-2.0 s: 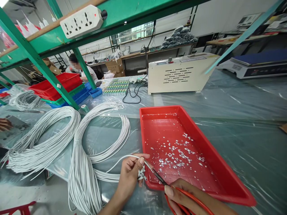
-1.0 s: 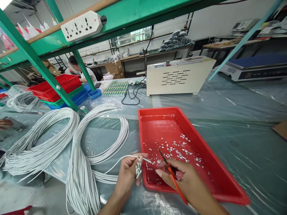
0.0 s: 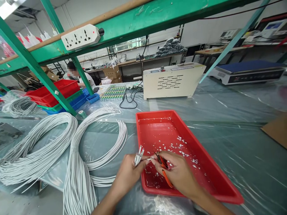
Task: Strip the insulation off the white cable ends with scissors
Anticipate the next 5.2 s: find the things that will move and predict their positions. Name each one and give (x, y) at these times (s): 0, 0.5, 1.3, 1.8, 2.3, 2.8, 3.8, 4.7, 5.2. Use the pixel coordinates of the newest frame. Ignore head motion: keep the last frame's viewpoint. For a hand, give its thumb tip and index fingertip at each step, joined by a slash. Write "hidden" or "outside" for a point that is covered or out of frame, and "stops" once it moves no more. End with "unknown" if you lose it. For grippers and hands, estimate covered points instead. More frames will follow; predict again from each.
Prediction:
orange-handled scissors: (164, 169) (164, 171) (166, 166) (165, 161) (161, 162) (163, 161) (160, 166) (164, 161) (171, 161)
single white cable: (144, 158) (145, 166) (151, 171) (147, 160) (146, 158) (147, 158) (148, 159) (145, 158) (148, 161)
left hand: (149, 160)/(158, 162) (149, 168)/(159, 170) (153, 171)/(160, 173) (150, 161)/(153, 165) (148, 158)/(150, 168) (148, 161)/(150, 160) (149, 158)/(149, 173) (148, 157)/(147, 160) (151, 161)/(150, 160)
right hand: (152, 161)/(155, 166) (166, 171)/(171, 176) (154, 168)/(162, 175) (151, 159)/(152, 164) (149, 157)/(149, 164) (151, 156)/(153, 163) (150, 159)/(153, 165) (160, 159)/(158, 161) (159, 155)/(165, 163)

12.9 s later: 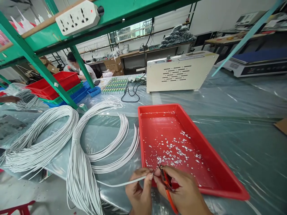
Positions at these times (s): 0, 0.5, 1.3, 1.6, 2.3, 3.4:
orange-handled scissors: (167, 186) (164, 187) (158, 187) (155, 183) (176, 149) (171, 185)
single white cable: (130, 182) (130, 179) (130, 166) (129, 169) stops
left hand: (150, 172)/(151, 175) (150, 170)/(152, 175) (149, 162)/(150, 170) (145, 160)/(151, 168) (147, 167)/(152, 171) (152, 171)/(153, 168)
right hand: (156, 175)/(157, 181) (159, 177)/(160, 186) (166, 183)/(155, 177) (162, 181)/(152, 175) (177, 146)/(175, 149) (161, 177)/(166, 185)

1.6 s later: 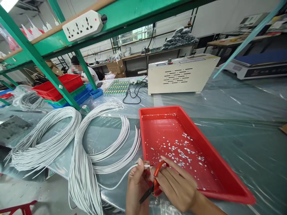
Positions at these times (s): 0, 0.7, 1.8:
orange-handled scissors: (155, 183) (176, 151) (171, 186)
left hand: (145, 160)/(151, 168) (147, 168)/(152, 172) (152, 172)/(153, 169)
right hand: (161, 181)/(152, 175) (177, 147)/(176, 151) (161, 178)/(166, 186)

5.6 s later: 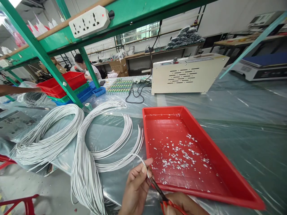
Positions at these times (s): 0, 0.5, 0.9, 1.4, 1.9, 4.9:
orange-handled scissors: hidden hidden (177, 186) (169, 183) (172, 187) (175, 197)
single white cable: (137, 156) (137, 159) (135, 173) (134, 177) (135, 172) (134, 164)
left hand: (147, 167)/(150, 159) (150, 167)/(153, 162) (154, 172)/(156, 170) (155, 175)/(159, 173) (154, 168)/(156, 169) (150, 166)/(154, 176)

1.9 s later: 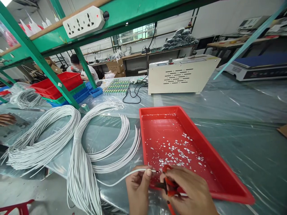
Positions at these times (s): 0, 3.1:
orange-handled scissors: (168, 187) (171, 197)
single white cable: (132, 173) (130, 165)
left hand: (150, 168)/(152, 170) (146, 167)/(150, 176)
right hand: (168, 181)/(166, 182) (158, 192)/(166, 202)

